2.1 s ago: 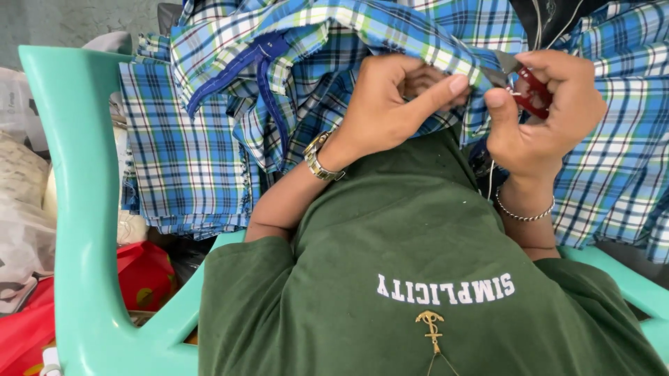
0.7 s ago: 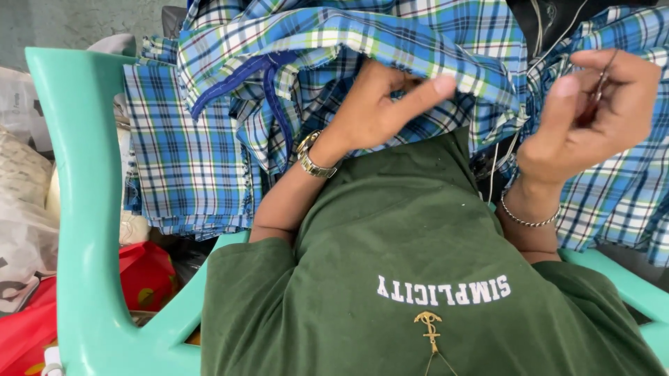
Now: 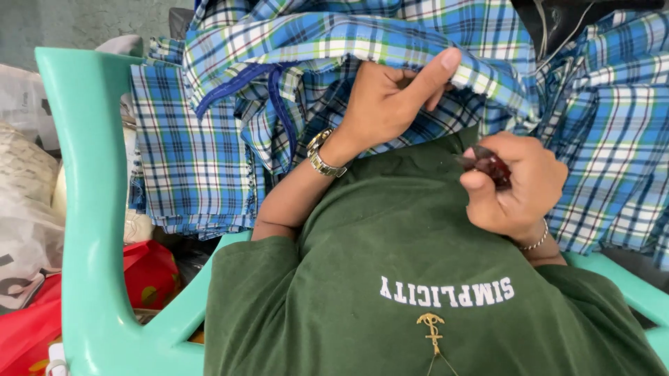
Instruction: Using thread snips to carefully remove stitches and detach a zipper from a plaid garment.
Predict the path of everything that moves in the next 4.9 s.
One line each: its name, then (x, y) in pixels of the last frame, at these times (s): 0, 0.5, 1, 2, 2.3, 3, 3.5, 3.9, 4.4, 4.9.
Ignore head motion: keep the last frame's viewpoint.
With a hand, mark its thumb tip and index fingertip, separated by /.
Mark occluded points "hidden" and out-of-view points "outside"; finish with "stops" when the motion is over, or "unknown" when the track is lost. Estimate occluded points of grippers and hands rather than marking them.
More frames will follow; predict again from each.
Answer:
blue plaid garment with zipper: (350, 57) (350, 48) (335, 51) (327, 51) (326, 49) (328, 48) (329, 46) (330, 47) (349, 42) (349, 41)
red thread snips: (489, 167) (502, 122) (485, 78) (532, 111) (551, 117) (537, 124) outside (542, 94) (589, 123) (585, 128)
left hand: (447, 69)/(408, 128) (445, 77)/(419, 130) (420, 37)/(403, 102) (414, 34)/(404, 98) (409, 28)/(398, 92) (414, 22)/(404, 88) (424, 5)/(415, 73) outside/(417, 73) (493, 63)/(504, 52) (486, 22)/(490, 36)
right hand: (468, 170)/(471, 157) (470, 135)/(496, 104) (454, 102)/(480, 46) (486, 60)/(523, 53) (497, 72)/(544, 78) (487, 77)/(531, 60) (662, 35)/(634, 60) (502, 69)/(530, 60) (560, 106)/(548, 112) (551, 108)/(542, 83)

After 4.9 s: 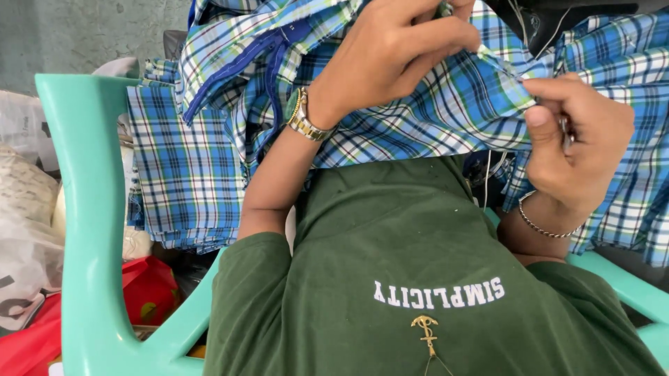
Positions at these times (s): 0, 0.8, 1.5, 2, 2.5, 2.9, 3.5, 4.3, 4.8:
blue plaid garment with zipper: (334, 57) (345, 59) (344, 68) (348, 70) (346, 72) stops
red thread snips: (565, 131) (594, 104) (538, 83) (521, 98) (504, 101) (502, 103) (499, 104) (494, 106) (489, 106)
left hand: (459, 36)/(465, 48) (434, 104)/(427, 95) (448, 103)/(452, 102) (456, 109)/(460, 101) stops
right hand: (530, 113)/(522, 89) (552, 97)/(538, 104) (515, 111)/(535, 64) (501, 120)/(517, 84) (488, 120)/(503, 93) (484, 125)/(501, 94) (481, 124)/(500, 96) (480, 125)/(498, 98) (475, 127)/(493, 98)

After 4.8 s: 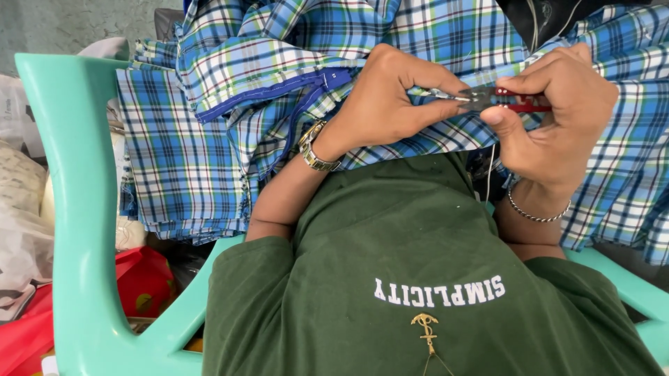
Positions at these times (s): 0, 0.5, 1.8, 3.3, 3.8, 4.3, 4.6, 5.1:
blue plaid garment with zipper: (350, 63) (349, 63) (350, 62) (347, 64) (344, 62) (326, 65) (325, 66) (320, 67)
red thread snips: (502, 99) (499, 99) (486, 99) (476, 97) (480, 93) (473, 90) (469, 90) (462, 93)
left hand: (471, 104)/(474, 96) (468, 102)/(471, 103) (468, 99)/(464, 105) (466, 97)/(457, 110) (454, 89)/(455, 76) (418, 103)/(403, 93) (422, 106)/(415, 98) (421, 111)/(419, 101)
right hand: (486, 122)/(506, 91) (482, 118)/(503, 91) (475, 119)/(492, 94) (464, 112)/(479, 95) (466, 107)/(482, 90) (456, 112)/(477, 87) (451, 112)/(476, 86) (443, 115)/(467, 89)

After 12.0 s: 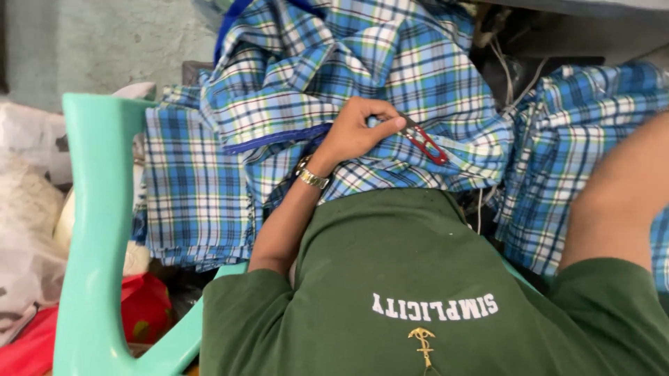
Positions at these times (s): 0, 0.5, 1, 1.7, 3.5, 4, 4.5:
blue plaid garment with zipper: (358, 94) (350, 90) (342, 88) (340, 94) (334, 75) (318, 76) (322, 77)
red thread snips: (421, 140) (421, 141) (419, 142) (424, 124) hidden hidden hidden
left hand: (407, 119)/(404, 132) (404, 119)/(403, 133) (405, 126)/(407, 131) (406, 140)/(410, 124) (370, 88)/(368, 99) (367, 89)/(363, 104) (380, 92)/(376, 105)

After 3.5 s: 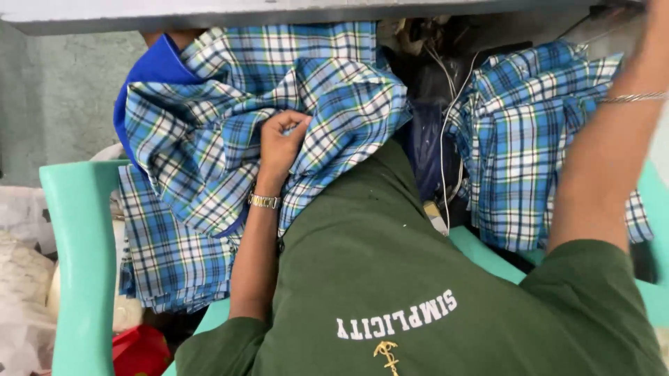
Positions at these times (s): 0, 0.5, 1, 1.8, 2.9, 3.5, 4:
blue plaid garment with zipper: (274, 113) (259, 117) (264, 117) (290, 115) (283, 115) stops
left hand: (308, 117)/(310, 127) (305, 119)/(306, 133) (318, 119)/(318, 131) (341, 127)/(341, 140) (341, 123)/(322, 145) (333, 123)/(328, 143) (323, 126)/(326, 134)

